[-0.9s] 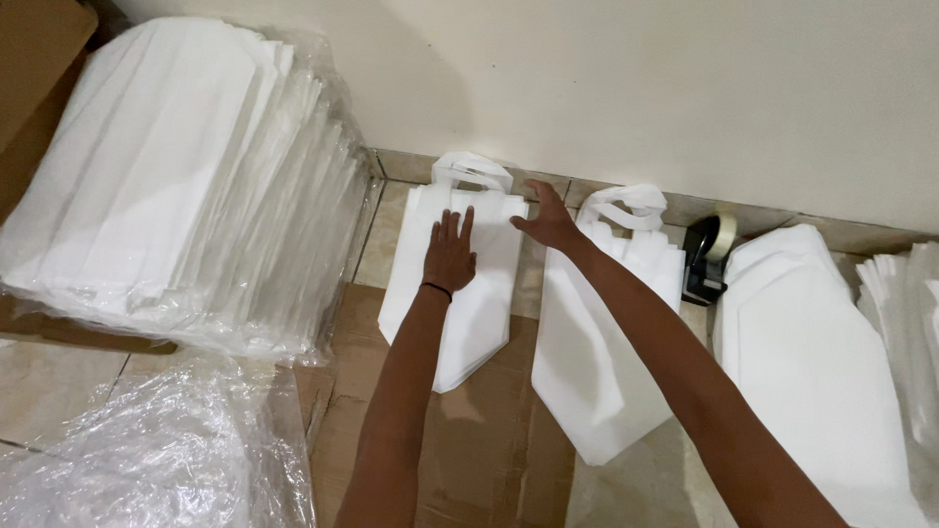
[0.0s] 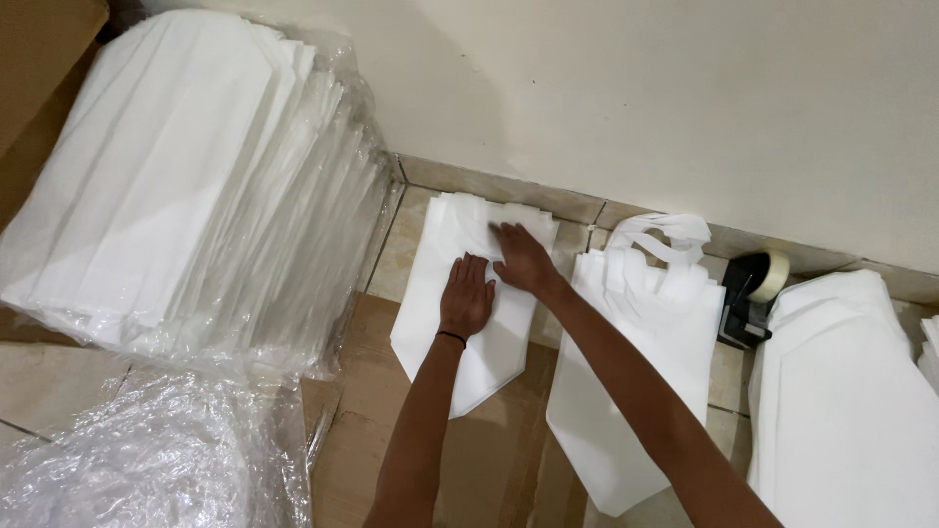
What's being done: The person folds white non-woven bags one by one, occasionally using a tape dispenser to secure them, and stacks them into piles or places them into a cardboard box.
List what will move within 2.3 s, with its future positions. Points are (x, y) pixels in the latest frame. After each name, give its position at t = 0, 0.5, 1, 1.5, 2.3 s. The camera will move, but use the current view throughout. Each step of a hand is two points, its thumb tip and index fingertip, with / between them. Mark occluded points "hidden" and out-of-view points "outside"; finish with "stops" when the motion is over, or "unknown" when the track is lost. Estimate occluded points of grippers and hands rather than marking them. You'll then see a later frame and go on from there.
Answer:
small stack of white non-woven bags: (469, 296) (467, 297) (465, 295) (467, 300) (679, 255)
left hand: (494, 280)/(486, 261) (488, 279)/(479, 255) (487, 279)/(476, 259) (491, 279)/(478, 264) (451, 212)/(461, 211)
right hand: (496, 263)/(490, 227) (491, 265)/(486, 251) (501, 225)/(521, 206) (505, 254)/(512, 238) (772, 315)/(799, 265)

